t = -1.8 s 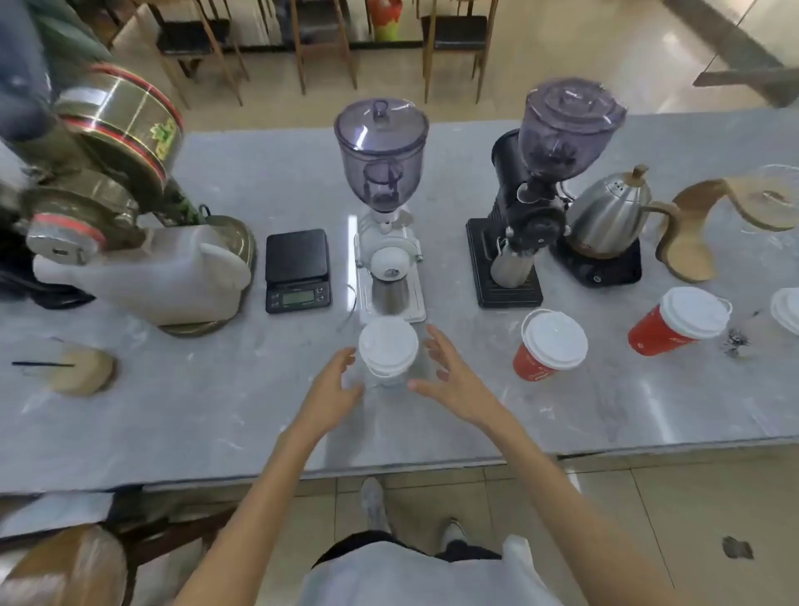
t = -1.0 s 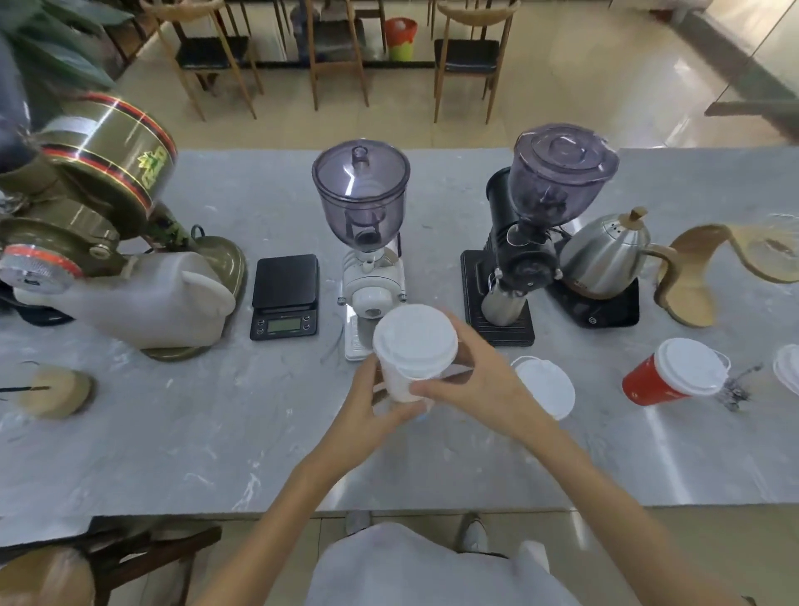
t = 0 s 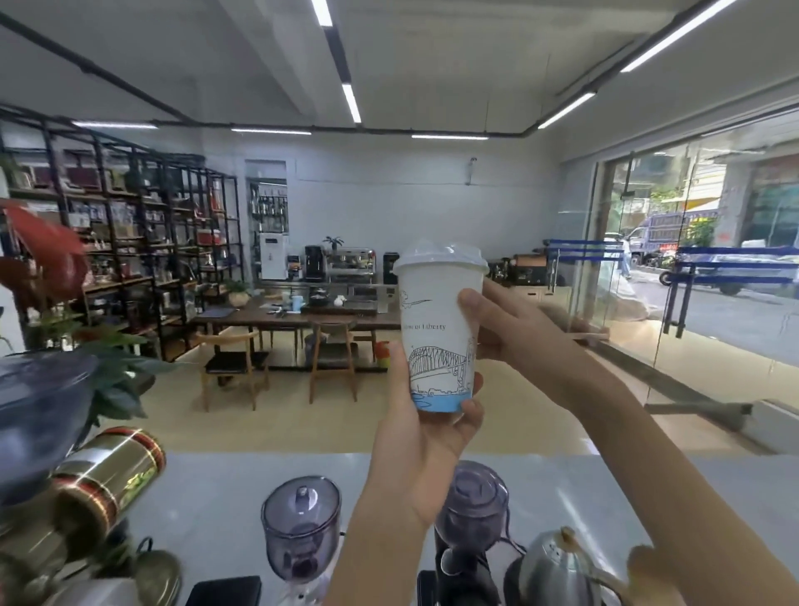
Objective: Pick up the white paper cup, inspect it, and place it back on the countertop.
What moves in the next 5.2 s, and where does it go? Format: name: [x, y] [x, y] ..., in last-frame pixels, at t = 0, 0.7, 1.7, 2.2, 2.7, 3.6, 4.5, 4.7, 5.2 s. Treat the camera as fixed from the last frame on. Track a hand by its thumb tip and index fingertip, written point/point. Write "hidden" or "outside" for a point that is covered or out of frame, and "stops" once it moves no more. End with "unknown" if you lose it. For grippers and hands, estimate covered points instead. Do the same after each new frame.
white illustrated paper cup with lid: [439, 327] [468, 407] [478, 387] [463, 363] [467, 373] [482, 380] [433, 456] [364, 528] outside
left hand: [403, 340]/[458, 339] [466, 420]/[492, 402] [459, 405]/[498, 380] [433, 384]/[468, 360] [429, 383]/[471, 369] [451, 387]/[488, 375] [414, 481]/[434, 451] outside/[364, 538] outside
right hand: [455, 292]/[437, 277] [473, 353]/[480, 310] [494, 332]/[456, 289] [445, 320]/[466, 272] [449, 349]/[503, 243] [473, 346]/[501, 275] [430, 440]/[439, 356] [350, 548]/[375, 450] outside

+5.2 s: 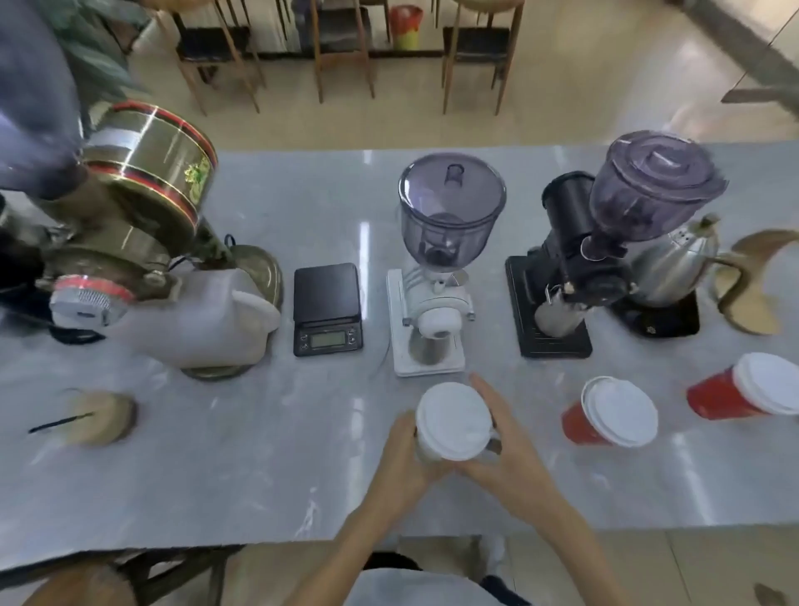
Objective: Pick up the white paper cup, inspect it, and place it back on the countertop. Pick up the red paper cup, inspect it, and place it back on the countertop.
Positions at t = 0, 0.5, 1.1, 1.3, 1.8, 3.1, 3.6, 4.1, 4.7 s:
white illustrated paper cup with lid: [453, 424] [445, 409] stops
red paper cup with white lid: [608, 414] [608, 414] [608, 414] [608, 414] [630, 402] hidden hidden hidden outside
left hand: [470, 442]/[455, 406] [447, 416]/[448, 410] [477, 493]/[488, 492] [566, 461]/[541, 413] [640, 426]/[623, 379] unknown
right hand: [440, 459]/[465, 378] [441, 434]/[453, 378] [590, 464]/[583, 448] [629, 450]/[667, 409] [631, 433]/[651, 372] unknown

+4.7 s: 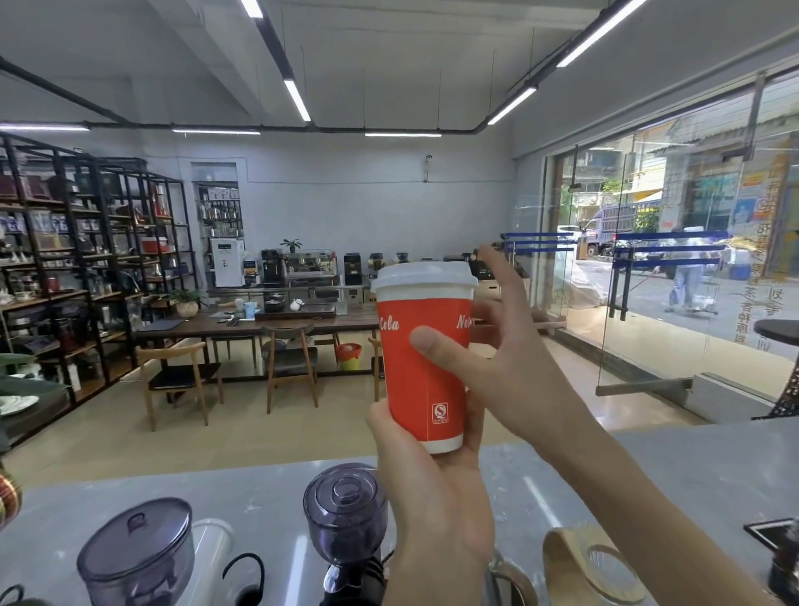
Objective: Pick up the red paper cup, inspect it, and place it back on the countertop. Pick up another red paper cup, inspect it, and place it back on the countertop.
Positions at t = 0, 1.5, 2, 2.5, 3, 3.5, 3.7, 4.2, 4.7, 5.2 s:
red paper cup with white lid: [426, 356] [444, 383] [442, 398] [437, 447] outside outside outside outside stops
left hand: [401, 385]/[435, 364] [407, 409]/[453, 385] unknown
right hand: [427, 341]/[478, 242] [449, 371]/[497, 251] [433, 384]/[498, 251] [437, 419]/[446, 327] outside outside outside outside outside outside

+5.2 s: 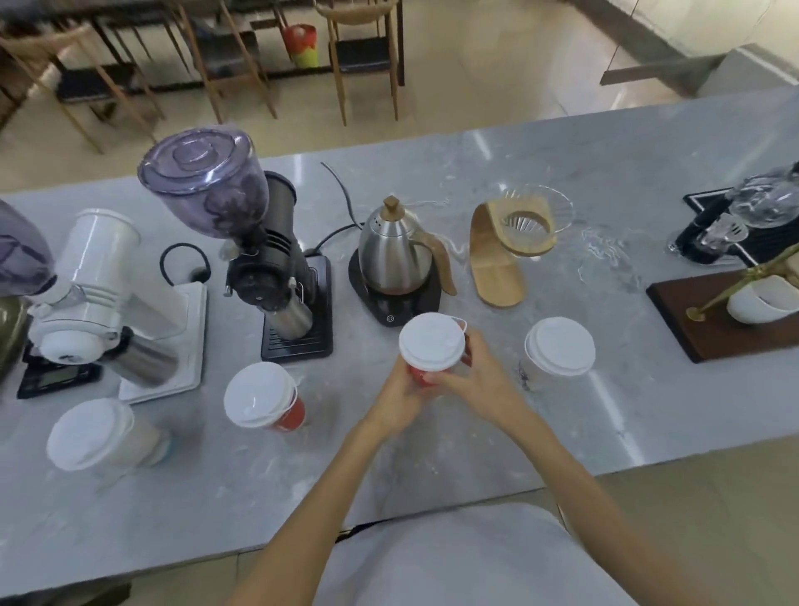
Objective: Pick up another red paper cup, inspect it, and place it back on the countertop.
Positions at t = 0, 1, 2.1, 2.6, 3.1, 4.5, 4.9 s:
red paper cup with white lid: [432, 347] outside outside outside outside outside outside
left hand: [440, 391]/[432, 350] outside unknown

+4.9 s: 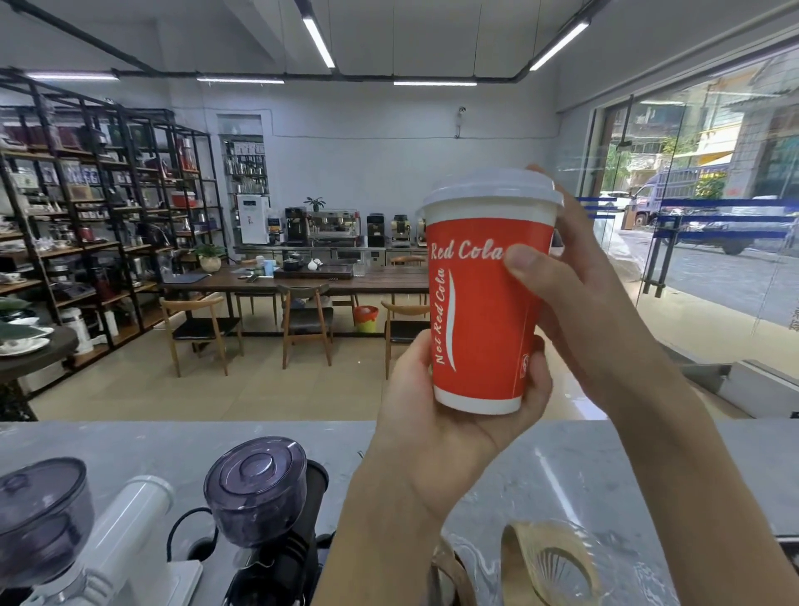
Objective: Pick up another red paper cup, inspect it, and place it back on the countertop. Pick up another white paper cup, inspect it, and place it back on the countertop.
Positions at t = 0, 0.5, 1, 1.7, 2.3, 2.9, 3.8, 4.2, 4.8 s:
red paper cup with white lid: [486, 294] [479, 334] outside outside outside outside hidden hidden hidden
white illustrated paper cup with lid: hidden hidden hidden outside outside outside [579, 345] [581, 309] [577, 296]
left hand: [452, 308]/[510, 304] [438, 348]/[472, 337] outside/[438, 602] outside outside outside [525, 353]/[576, 345] [516, 326]/[549, 321] [561, 330]/[634, 321]
right hand: [496, 252]/[521, 165] [479, 293]/[519, 219] outside/[481, 550] outside outside outside [653, 279]/[651, 215] [561, 281]/[626, 183] [594, 239]/[572, 206]

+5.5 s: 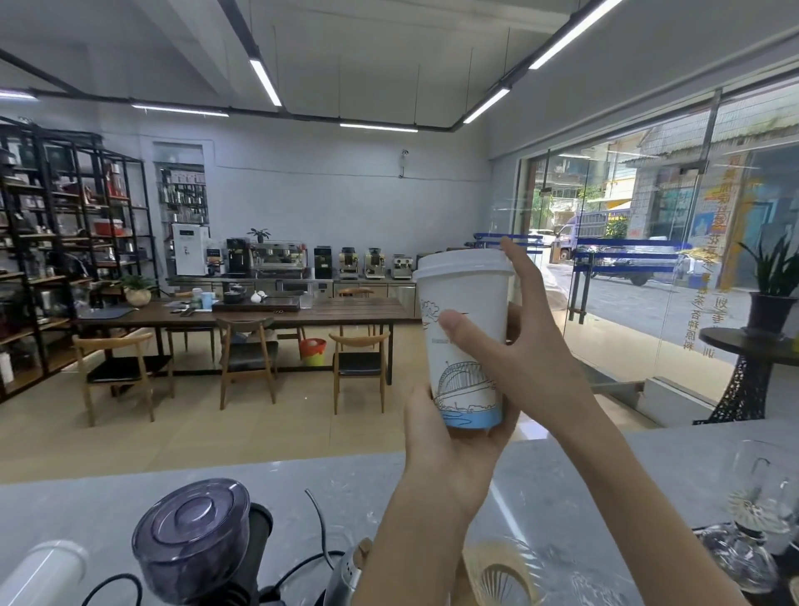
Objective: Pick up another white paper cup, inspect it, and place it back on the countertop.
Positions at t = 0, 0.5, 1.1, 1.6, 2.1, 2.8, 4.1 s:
white illustrated paper cup with lid: [466, 339] [452, 342] [451, 335] [451, 332] [455, 339] [464, 341] outside
left hand: [452, 366]/[486, 351] [413, 370]/[446, 346] [440, 354]/[488, 354] [420, 362]/[458, 345] [413, 353]/[457, 343] [430, 366]/[465, 356] outside
right hand: [444, 316]/[502, 235] [445, 321]/[486, 252] [459, 299]/[484, 240] [437, 316]/[520, 214] [439, 332]/[492, 243] [473, 311]/[528, 253] outside

